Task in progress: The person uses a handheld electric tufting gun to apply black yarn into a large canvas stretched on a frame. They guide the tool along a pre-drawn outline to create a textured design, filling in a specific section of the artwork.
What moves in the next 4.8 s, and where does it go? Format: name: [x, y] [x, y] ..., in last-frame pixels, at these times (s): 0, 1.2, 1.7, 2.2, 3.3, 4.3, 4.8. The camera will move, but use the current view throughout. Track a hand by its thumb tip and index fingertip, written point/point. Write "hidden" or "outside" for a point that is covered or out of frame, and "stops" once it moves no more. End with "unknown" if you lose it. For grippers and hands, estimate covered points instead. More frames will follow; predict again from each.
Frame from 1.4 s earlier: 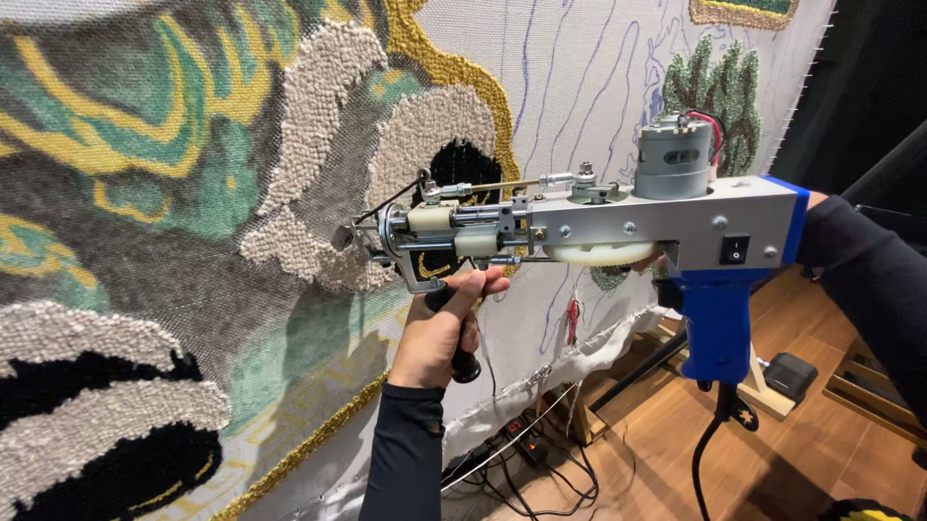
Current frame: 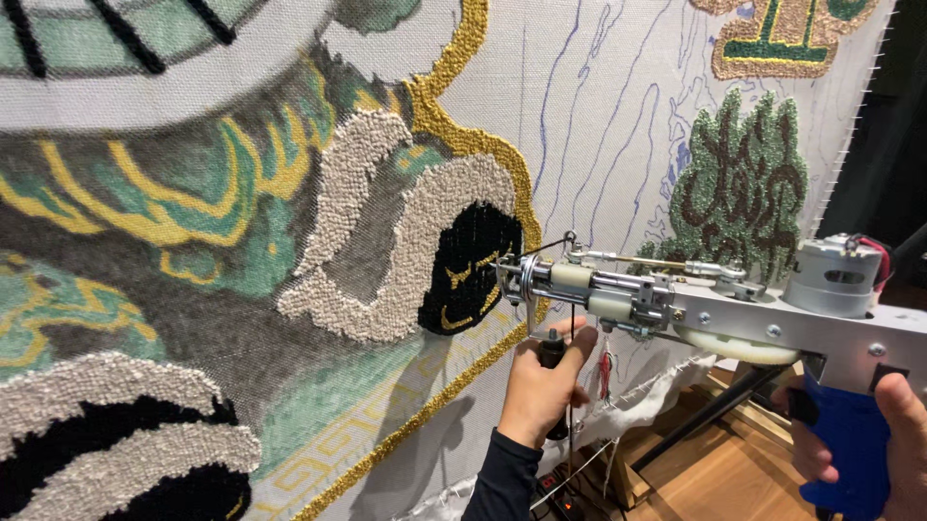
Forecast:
blue and silver tufting gun: [768, 326] [713, 305] [688, 299] [629, 320] [623, 305] [634, 287] [636, 281]
left hand: [589, 339]/[586, 325] [552, 336]/[539, 334] [528, 327]/[524, 325] [488, 323]/[489, 323] [474, 318]/[475, 316] [480, 306]/[480, 321] [480, 297]/[480, 312]
right hand: [889, 374]/[780, 400] [819, 347]/[749, 385] [785, 341]/[724, 378] [645, 404]/[665, 391] [626, 356]/[619, 399] [640, 343]/[628, 387] [646, 334]/[628, 376]

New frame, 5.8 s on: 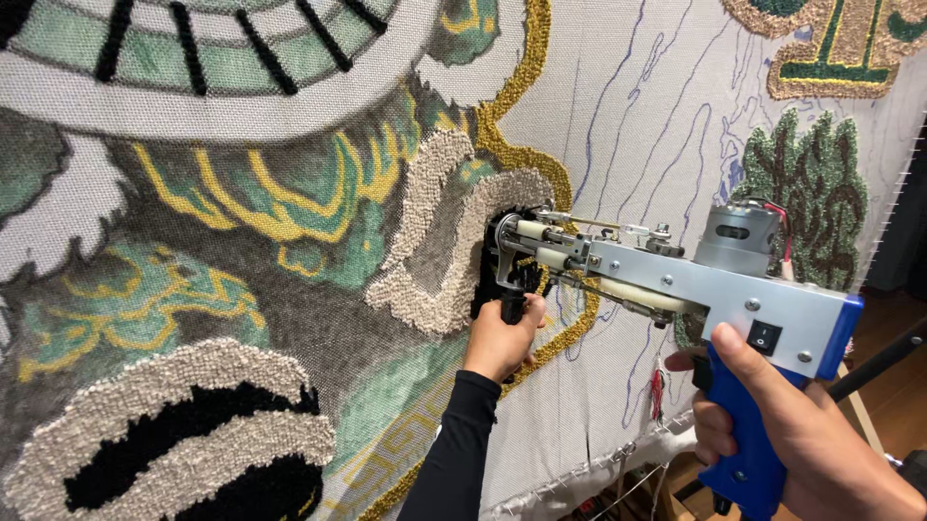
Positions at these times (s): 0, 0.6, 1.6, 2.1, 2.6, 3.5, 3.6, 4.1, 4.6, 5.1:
blue and silver tufting gun: [700, 287] [803, 313] [763, 317] [747, 311] [702, 293] [680, 301] [679, 300] [687, 290] [694, 287] [725, 298]
left hand: [545, 300]/[543, 302] [618, 341]/[626, 343] [619, 341]/[611, 340] [610, 338]/[601, 337] [567, 314]/[566, 324] [531, 314]/[523, 324] [532, 313]/[523, 324] [531, 305]/[523, 314] [532, 300]/[525, 309] [575, 311]/[562, 307]
right hand: [719, 338]/[689, 369] [916, 386]/[798, 397] [854, 381]/[772, 401] [841, 373]/[760, 394] [727, 354]/[712, 367] [691, 359]/[701, 371] [692, 356]/[701, 370] [702, 346]/[687, 372] [709, 344]/[692, 372] [750, 357]/[721, 377]

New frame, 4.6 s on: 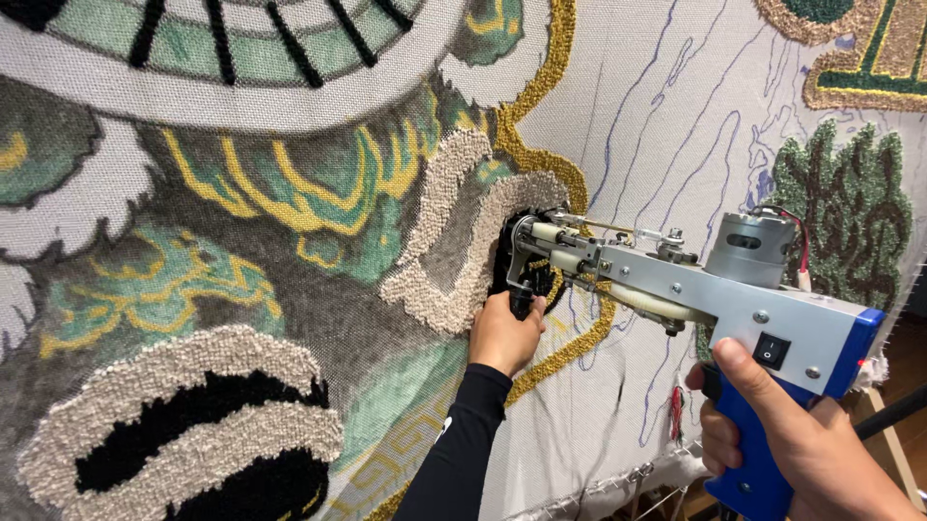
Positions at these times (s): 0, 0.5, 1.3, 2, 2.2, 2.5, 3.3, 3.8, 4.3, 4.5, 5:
blue and silver tufting gun: [707, 294] [740, 307] [850, 332] [802, 332] [794, 333] [777, 325] [708, 315] [705, 309] [710, 293] [714, 292] [722, 286]
left hand: [539, 300]/[532, 309] [582, 313]/[569, 309] [663, 337]/[656, 339] [638, 349]/[630, 353] [636, 350]/[629, 354] [622, 340]/[614, 341] [557, 324]/[540, 333] [548, 315]/[532, 326] [548, 305]/[535, 318] [550, 303]/[537, 314] [552, 299]/[538, 312]
right hand: [720, 353]/[700, 382] [763, 370]/[732, 389] outside/[847, 432] [904, 402]/[818, 425] [894, 400]/[808, 424] [854, 387]/[785, 411] [719, 376]/[708, 393] [712, 361]/[710, 389] [725, 348]/[704, 387] [726, 343]/[706, 384] [738, 339]/[716, 382]

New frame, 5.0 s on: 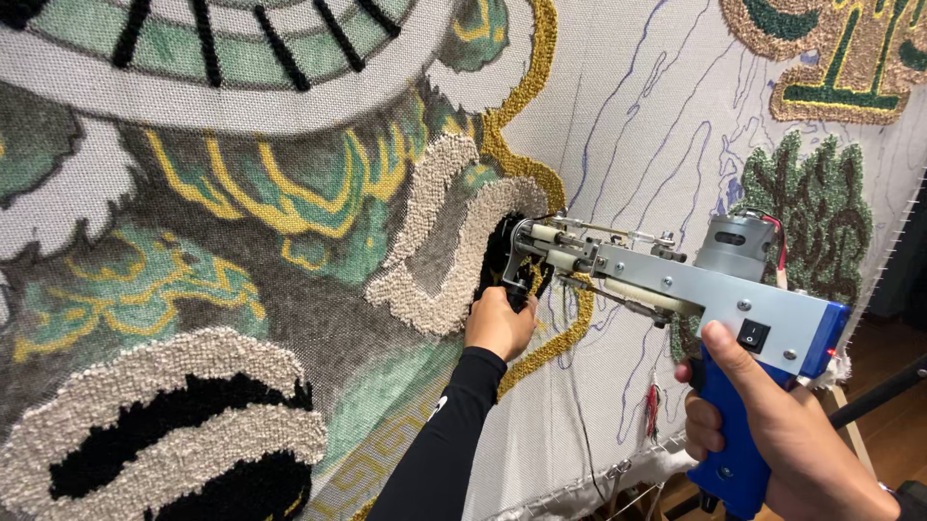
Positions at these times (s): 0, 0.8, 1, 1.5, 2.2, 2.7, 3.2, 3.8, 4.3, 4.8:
blue and silver tufting gun: [695, 287] [704, 283] [706, 281] [771, 298] [856, 344] [812, 344] [772, 321] [745, 310] [660, 324] [675, 317]
left hand: [534, 301]/[520, 314] [537, 290]/[525, 304] [538, 289]/[524, 304] [615, 308]/[613, 300] [681, 346]/[664, 345] [644, 352]/[641, 362] [618, 347]/[617, 356] [605, 339]/[592, 351] [544, 321]/[522, 333] [520, 315]/[500, 330]
right hand: [710, 337]/[691, 379] [717, 331]/[688, 372] [719, 330]/[693, 369] [851, 371]/[764, 380] outside/[824, 422] [902, 416]/[798, 422] [871, 387]/[780, 404] [815, 368]/[752, 389] [666, 398]/[677, 386] [680, 369]/[664, 399]

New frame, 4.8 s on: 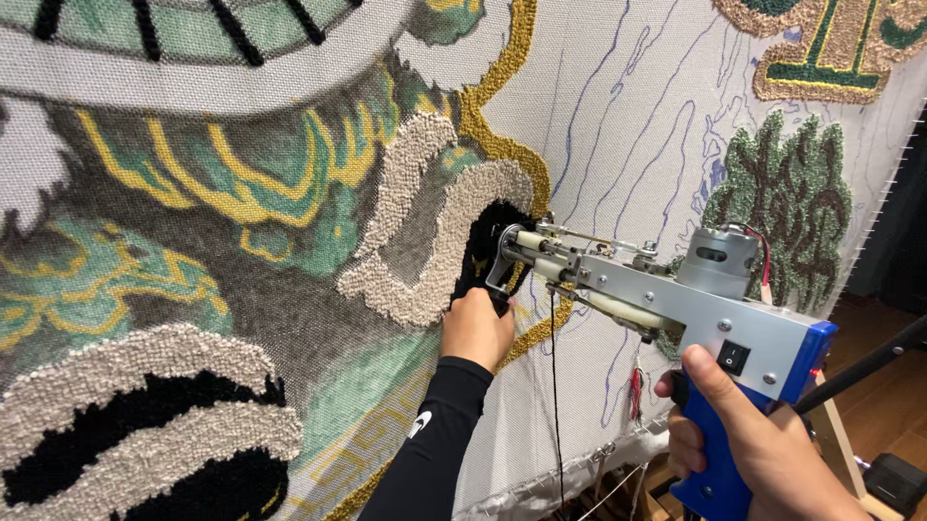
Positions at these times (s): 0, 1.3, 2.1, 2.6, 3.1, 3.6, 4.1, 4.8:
blue and silver tufting gun: [681, 304] [698, 278] [702, 273] [713, 272] [817, 305] [867, 318] [832, 324] [799, 313]
left hand: [515, 302]/[494, 318] [521, 282]/[505, 294] [525, 272]/[508, 289] [538, 271]/[515, 287] [645, 300]/[650, 302] [696, 315]/[698, 322] [662, 333]/[678, 337] [633, 343]/[643, 351]
right hand: [688, 360]/[669, 391] [716, 331]/[684, 366] [714, 327]/[703, 358] [732, 328]/[702, 354] [895, 380]/[801, 379] outside/[844, 393] [925, 392]/[821, 399] [888, 379]/[799, 390]

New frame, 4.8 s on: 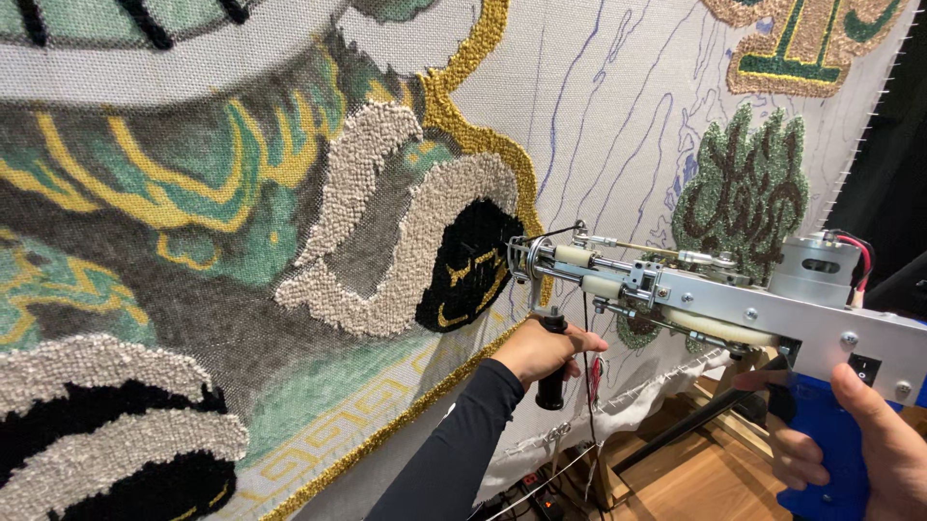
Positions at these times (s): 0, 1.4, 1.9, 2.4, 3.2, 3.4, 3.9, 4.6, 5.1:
blue and silver tufting gun: [753, 310] [678, 290] [673, 279] [669, 273] [678, 271] [694, 273] [761, 296] [840, 308] [819, 322]
left hand: [590, 340]/[600, 347] [547, 308]/[548, 318] [545, 295]/[545, 304] [536, 280]/[534, 299] [541, 275]/[539, 291] [553, 283]/[549, 276] [599, 312]/[597, 310] [648, 304]/[646, 311] [646, 318]/[642, 321]
right hand: [836, 377]/[752, 387] [693, 349]/[677, 352] [706, 332]/[670, 365] [696, 324]/[668, 363] [709, 323]/[674, 364] [729, 328]/[671, 353] [840, 363]/[751, 380] outside/[806, 392] [912, 399]/[795, 402]

